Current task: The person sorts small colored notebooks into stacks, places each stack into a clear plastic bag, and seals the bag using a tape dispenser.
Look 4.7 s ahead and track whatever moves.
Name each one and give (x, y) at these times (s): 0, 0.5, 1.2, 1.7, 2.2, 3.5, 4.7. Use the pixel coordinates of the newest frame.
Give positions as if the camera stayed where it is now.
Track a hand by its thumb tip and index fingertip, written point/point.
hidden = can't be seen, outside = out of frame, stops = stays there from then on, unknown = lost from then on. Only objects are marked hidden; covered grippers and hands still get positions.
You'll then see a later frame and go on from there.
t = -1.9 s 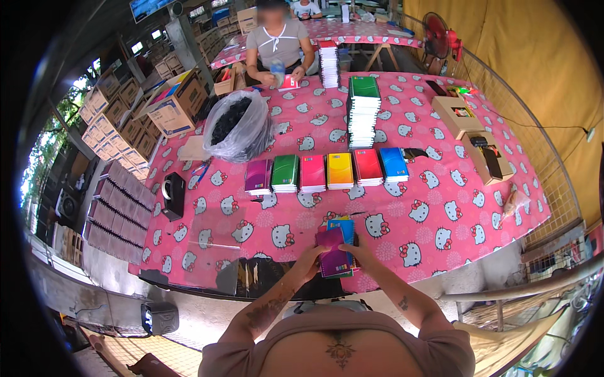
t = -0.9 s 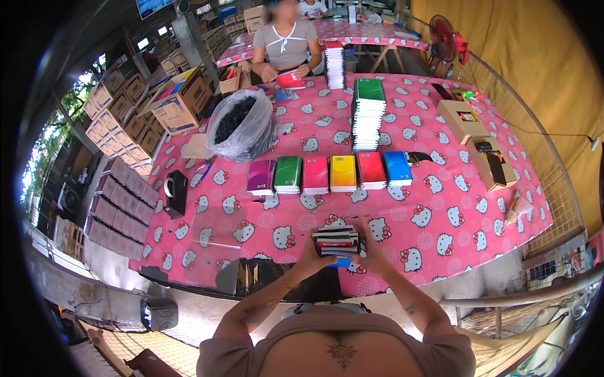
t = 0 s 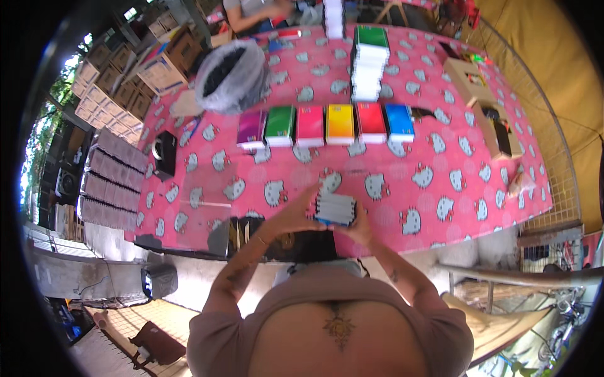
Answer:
bundle of colored spiral notebooks: (335, 210) (343, 211) (339, 205) (340, 209) (335, 210) (332, 214) (206, 202)
left hand: (328, 227)/(324, 183) (349, 233)/(350, 190) (337, 224)/(349, 212) (333, 237)/(340, 222) (325, 224)/(318, 199) (340, 234)/(334, 200) (207, 190)/(203, 198)
right hand: (330, 227)/(345, 199) (331, 228)/(345, 196) (354, 211)/(352, 186) (353, 207)/(350, 186) (352, 217)/(350, 193) (328, 226)/(340, 199) (237, 201)/(240, 185)

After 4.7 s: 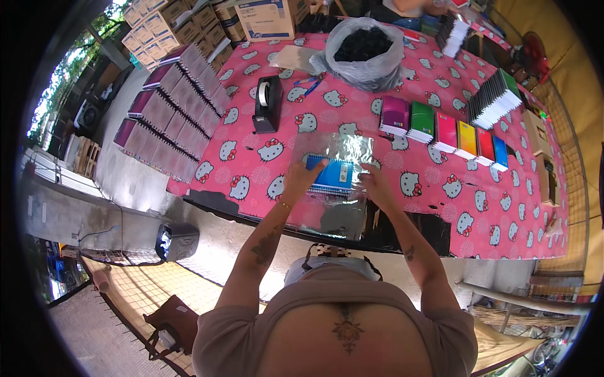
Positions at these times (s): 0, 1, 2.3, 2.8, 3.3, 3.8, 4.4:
clear plastic wrapper: (329, 185) (324, 182) (318, 180) (325, 170) (330, 170) (335, 174) (327, 174)
left hand: (326, 162)/(306, 169) (299, 221)/(302, 213) (292, 173)/(295, 170) (328, 141)/(327, 138) (331, 143)/(336, 133) (325, 161)/(327, 158) (318, 177)/(322, 171)
right hand: (357, 183)/(359, 166) (344, 218)/(344, 215) (342, 197)/(343, 184) (317, 200)/(317, 181) (320, 199)/(318, 182) (317, 198)/(316, 180) (321, 192)/(330, 170)

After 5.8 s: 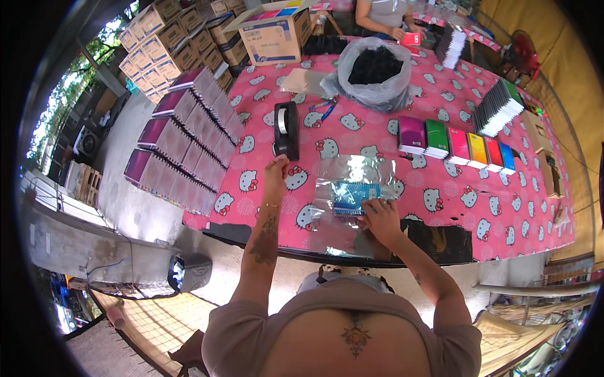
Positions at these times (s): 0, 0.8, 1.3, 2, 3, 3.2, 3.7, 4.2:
clear plastic wrapper: (355, 198) (353, 199) (361, 187) (360, 193) (358, 193) (359, 192) (360, 193) (361, 188)
left hand: (283, 158)/(286, 157) (347, 206)/(332, 206) (345, 206)/(346, 188) (276, 139)/(274, 138) (336, 187)/(342, 177) (340, 187)/(346, 180) (365, 180)/(367, 158) (354, 176)/(350, 172)
right hand: (363, 218)/(365, 204) (354, 222)/(357, 203) (379, 153)/(369, 167) (358, 200)/(354, 188) (349, 205)/(348, 187) (362, 200)/(364, 174) (367, 216)/(360, 194) (362, 167)/(356, 158)

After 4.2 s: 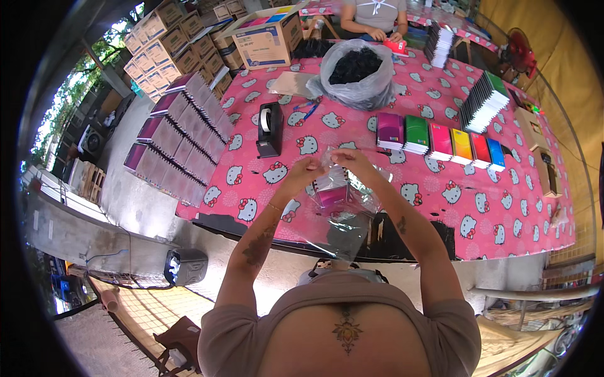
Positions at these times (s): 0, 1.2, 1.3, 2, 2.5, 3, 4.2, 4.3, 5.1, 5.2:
clear plastic wrapper: (332, 182) (337, 188) (337, 188) (331, 184) (324, 188) (329, 190) (330, 186) (335, 193) (326, 195) (324, 195)
left hand: (324, 169)/(322, 167) (325, 190)/(328, 176) (325, 191)/(327, 177) (325, 175)/(320, 157) (257, 142)/(258, 143) (297, 155)/(296, 152) (321, 196)/(312, 183) (320, 190)/(309, 178) (262, 149)/(265, 150) (260, 151)/(262, 151)
right hand: (331, 160)/(327, 153) (335, 194)/(328, 165) (335, 194)/(329, 169) (335, 178)/(342, 161) (332, 180)/(340, 166) (338, 180)/(347, 168) (342, 194)/(343, 181) (335, 205)/(343, 179) (323, 198)/(325, 176) (322, 198)/(323, 177)

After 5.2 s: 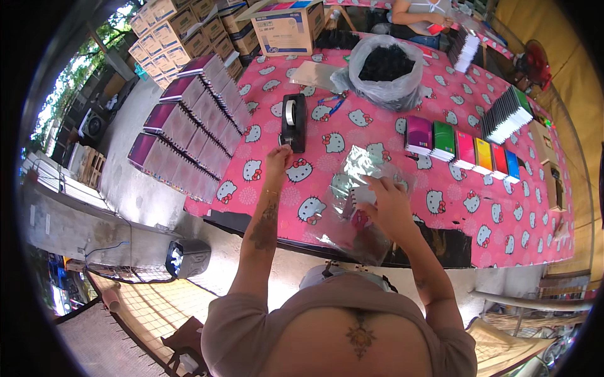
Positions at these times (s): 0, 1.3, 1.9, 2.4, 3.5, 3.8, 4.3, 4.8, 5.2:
bundle of colored spiral notebooks: (365, 205) (373, 205) (372, 204) (369, 209) (370, 202) (371, 203) (363, 203) (317, 186) (240, 162)
clear plastic wrapper: (364, 202) (374, 201) (373, 197) (370, 206) (370, 198) (371, 199) (363, 200) (317, 186) (240, 162)
left hand: (286, 144)/(288, 145) (378, 189)/(380, 170) (367, 200)/(367, 181) (367, 199)/(369, 192) (289, 136)/(290, 138) (294, 144)/(288, 145) (359, 187)/(357, 188) (310, 192)/(301, 181) (246, 173)/(230, 181)
right hand: (362, 205)/(365, 183) (371, 218)/(368, 205) (375, 200)/(377, 167) (374, 206)/(375, 192) (375, 196)/(372, 187) (376, 195)/(377, 180) (370, 196)/(377, 176) (380, 215)/(394, 195) (376, 221)/(387, 197)

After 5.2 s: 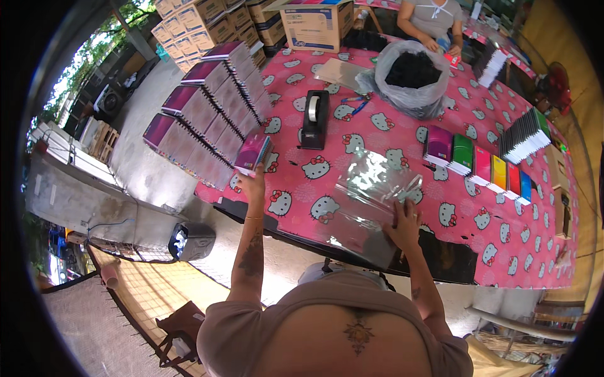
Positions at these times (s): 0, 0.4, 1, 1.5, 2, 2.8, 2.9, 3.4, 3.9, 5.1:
blue notebook: (526, 186) (526, 186) (541, 187) (533, 233) (561, 226) (561, 226) (561, 226) (561, 226) hidden hidden
red notebook: (513, 179) (513, 179) (517, 176) (480, 241) (477, 242) hidden hidden hidden hidden hidden
yellow notebook: (498, 172) (498, 172) (498, 172) (498, 172) (498, 218) (511, 223) (511, 223) (511, 223) hidden hidden
pink notebook: (482, 164) (482, 164) (482, 164) (482, 164) (500, 166) (486, 237) (486, 237) (486, 237) hidden hidden
green notebook: (462, 152) (462, 152) (462, 152) (462, 152) (462, 152) (467, 150) (473, 162) (462, 164) (481, 231) hidden
pink notebook: hidden hidden hidden hidden hidden (490, 164) (492, 171) (489, 210) (490, 239) hidden
pink notebook: hidden hidden hidden hidden hidden (479, 172) (480, 180) (465, 196) stops
yellow notebook: hidden hidden hidden hidden (513, 173) (513, 173) (513, 173) (513, 173) (505, 171) (466, 244)
red notebook: hidden hidden hidden (515, 179) (515, 179) (515, 179) (515, 179) (515, 179) (515, 178) (459, 238)
purple notebook: (439, 144) (439, 144) (439, 144) (439, 144) (439, 144) (439, 144) (439, 144) (439, 144) (439, 144) (423, 141)
left hand: (257, 165)/(240, 172) (400, 203)/(406, 184) (507, 191)/(514, 183) (488, 221)/(485, 213) (490, 187)/(491, 182) (464, 159)/(464, 151) (472, 162)/(471, 155) (469, 185)/(468, 178) (496, 190)/(504, 182) (419, 143)/(404, 135)
right hand: (385, 225)/(398, 202) (452, 208)/(469, 190) (525, 204)/(529, 197) (491, 223)/(488, 218) (491, 232)/(490, 224) (491, 178)/(494, 170) (498, 183)/(499, 177) (494, 212)/(499, 205) (509, 192)/(511, 180) (435, 139)/(443, 126)

